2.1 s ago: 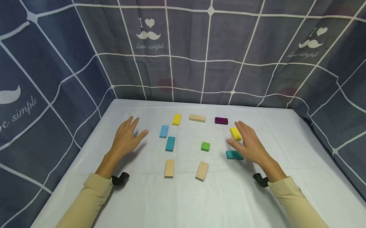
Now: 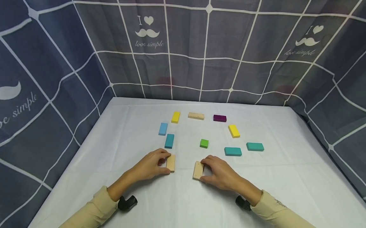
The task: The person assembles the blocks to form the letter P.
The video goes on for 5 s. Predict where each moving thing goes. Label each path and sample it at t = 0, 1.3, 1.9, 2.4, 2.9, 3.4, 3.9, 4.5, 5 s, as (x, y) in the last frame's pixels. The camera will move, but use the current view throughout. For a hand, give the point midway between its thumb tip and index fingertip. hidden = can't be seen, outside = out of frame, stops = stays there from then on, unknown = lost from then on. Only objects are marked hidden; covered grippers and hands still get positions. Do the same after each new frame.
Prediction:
plain wooden block: (171, 163) (187, 166) stops
plain wooden block: (198, 170) (192, 185) stops
teal-blue block: (169, 141) (169, 141) (169, 141) (169, 141) (169, 141) (169, 141) (170, 140) (172, 142) (183, 146)
left hand: (169, 165) (186, 169) (186, 168) (187, 169) (187, 169) (168, 141) (167, 141) (169, 143) (181, 148)
right hand: (199, 174) (192, 187) (193, 187) (190, 182) (187, 178) stops

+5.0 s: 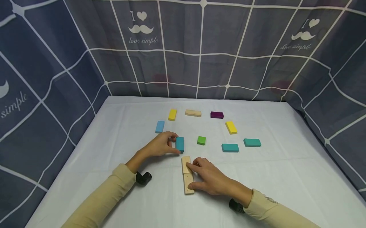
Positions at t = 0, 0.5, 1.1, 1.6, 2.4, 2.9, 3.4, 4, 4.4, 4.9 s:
light blue block: (160, 127) (160, 127) (160, 127) (160, 127) (160, 127) (160, 127) (160, 128) (178, 131) (183, 134) (183, 135)
left hand: (178, 146) (182, 148) (182, 150) (182, 150) (155, 123) (158, 128) (158, 128) (177, 132) (182, 134) (183, 136)

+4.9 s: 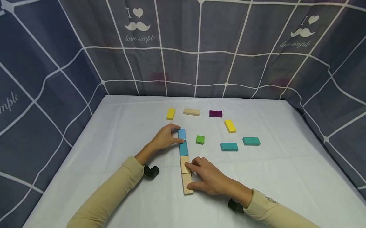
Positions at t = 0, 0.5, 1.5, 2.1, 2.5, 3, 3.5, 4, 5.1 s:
yellow block: (171, 114) (171, 114) (171, 114) (171, 114) (174, 117) (182, 122) stops
left hand: (181, 135) (181, 136) (169, 111) (170, 114) (173, 118) (181, 122) (181, 123) (180, 124) (180, 127)

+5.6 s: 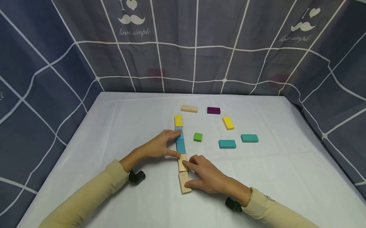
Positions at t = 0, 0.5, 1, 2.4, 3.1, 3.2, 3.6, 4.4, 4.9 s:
plain wooden block: (189, 109) (189, 109) (189, 109) (187, 109) (189, 112) (189, 114) stops
right hand: (182, 175) (181, 174) (180, 173) (190, 108) (194, 111) (194, 112) (193, 117) (192, 116) (196, 113)

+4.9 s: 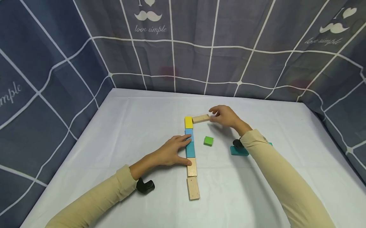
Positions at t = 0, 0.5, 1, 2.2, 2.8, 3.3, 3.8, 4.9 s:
purple block: (230, 113) (230, 113) (226, 114) (225, 116) (219, 122) stops
right hand: (209, 116) (224, 112) (230, 113) (228, 117) (222, 121) (220, 121) (220, 120) (230, 118)

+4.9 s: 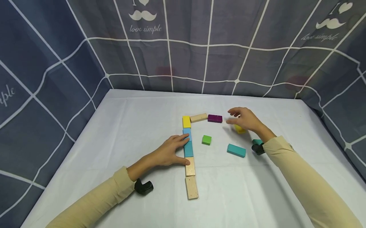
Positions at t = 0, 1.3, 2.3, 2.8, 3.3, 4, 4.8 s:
yellow block: (239, 129) (239, 126) (228, 126) stops
right hand: (227, 117) (239, 127) (228, 126) stops

